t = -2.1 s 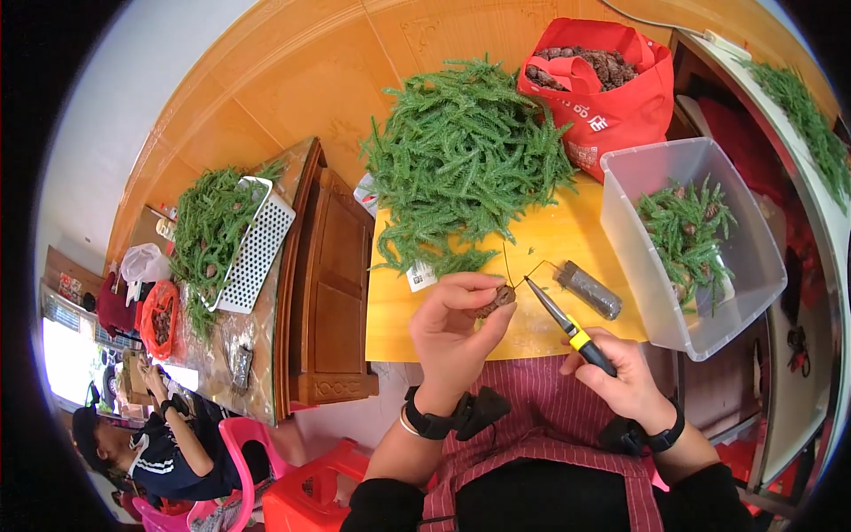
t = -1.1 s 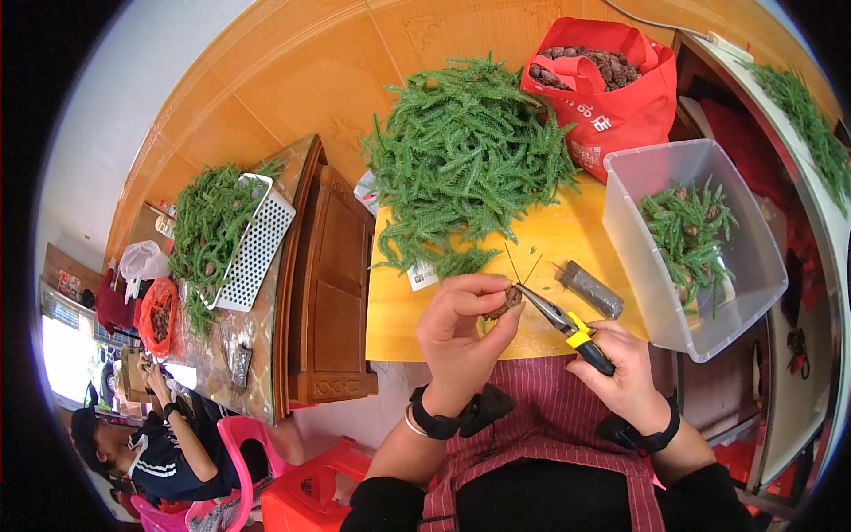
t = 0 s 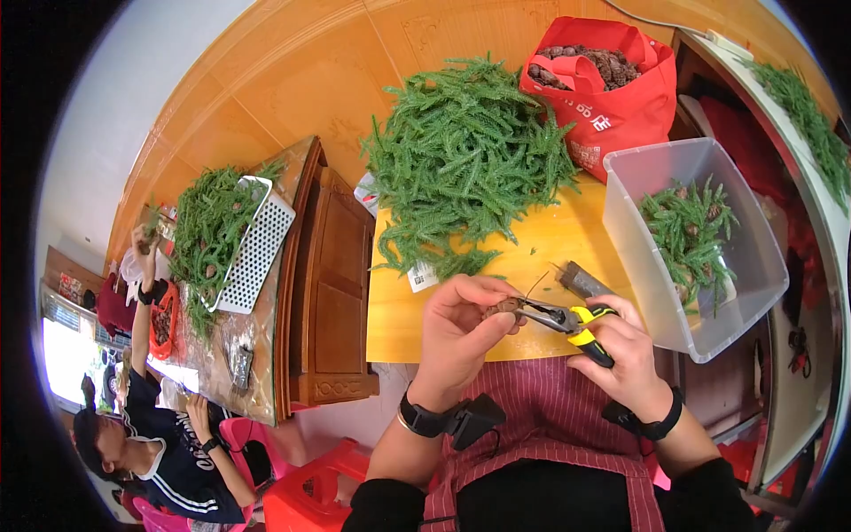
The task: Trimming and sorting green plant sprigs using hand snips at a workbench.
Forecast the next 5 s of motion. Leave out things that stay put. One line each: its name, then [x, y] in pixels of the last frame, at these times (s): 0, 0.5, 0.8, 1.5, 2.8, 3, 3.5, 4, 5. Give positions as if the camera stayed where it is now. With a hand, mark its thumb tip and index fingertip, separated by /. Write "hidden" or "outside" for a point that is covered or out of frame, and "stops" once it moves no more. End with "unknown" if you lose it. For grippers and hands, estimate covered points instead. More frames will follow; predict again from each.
yellow and black needle-nose pliers: [573, 323] [575, 323] [569, 329] [572, 301] [543, 295] stops
small brown pine cone with wire: [505, 310] [507, 311] [509, 307] [513, 308] [541, 332] [545, 331] [559, 322] [577, 323] [557, 332]
green branched pine sprig: hidden hidden hidden [465, 297] [465, 297] [465, 297] [480, 293] [507, 296] [520, 304]
left hand: [508, 320]/[492, 302] [508, 318]/[493, 304] [511, 316]/[496, 299] [522, 320]/[520, 274] [537, 324]/[534, 317] [540, 322]/[536, 317] [489, 320]/[475, 299] [498, 312]/[501, 305] [510, 319]/[510, 292]
right hand: [570, 366]/[582, 338] [574, 359]/[585, 328] [562, 376]/[571, 342] [579, 344]/[592, 340] [557, 315]/[560, 313] [555, 316]/[557, 303] [558, 328]/[555, 314] [575, 327]/[571, 312] [551, 344]/[552, 323]

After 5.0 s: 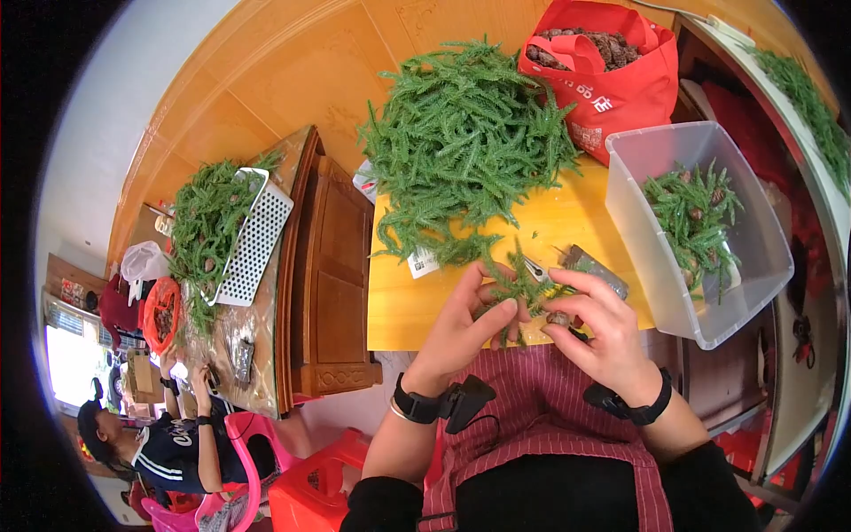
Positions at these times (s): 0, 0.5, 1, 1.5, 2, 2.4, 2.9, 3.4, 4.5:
small brown pine cone with wire: [560, 318] [556, 317] [550, 306] [550, 300] [553, 296] [558, 290] [558, 297] [554, 296] hidden
green branched pine sprig: [521, 289] [526, 287] [528, 279] [532, 278] [534, 275] [539, 278] [543, 285] [537, 282] [529, 308]
left hand: [511, 305]/[511, 276] [510, 288]/[508, 279] [516, 284]/[510, 266] [521, 286]/[513, 271] [525, 279]/[524, 266] [533, 285]/[530, 272] [542, 292]/[542, 281] [538, 298]/[528, 281] [541, 328]/[528, 309]
right hand: [553, 330]/[555, 308] [550, 325]/[551, 303] [545, 314]/[550, 291] [547, 309]/[560, 297] [553, 308]/[548, 274] [558, 302]/[558, 271] [552, 309]/[561, 278] [546, 310]/[556, 281] [565, 297]/[551, 276]

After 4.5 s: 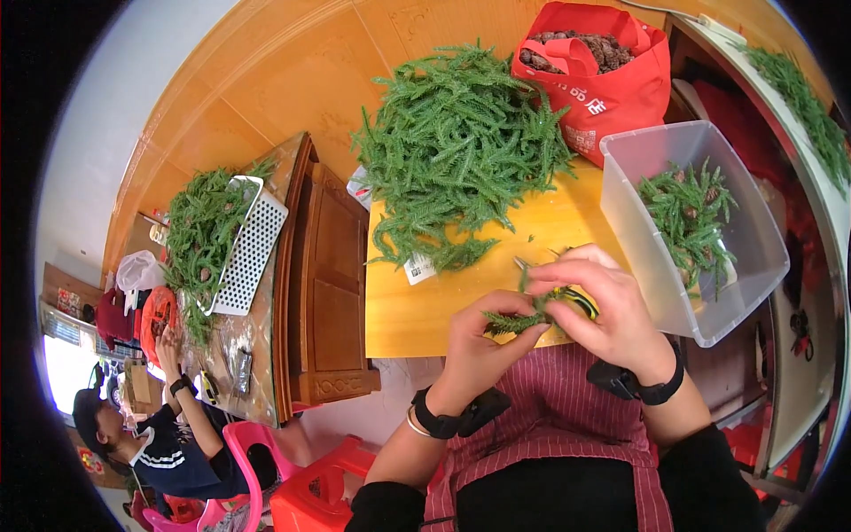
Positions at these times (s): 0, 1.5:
green branched pine sprig: [529, 313] [544, 331]
left hand: [541, 331]/[527, 313] [548, 358]/[536, 320]
right hand: [565, 299]/[551, 280] [561, 344]/[562, 319]

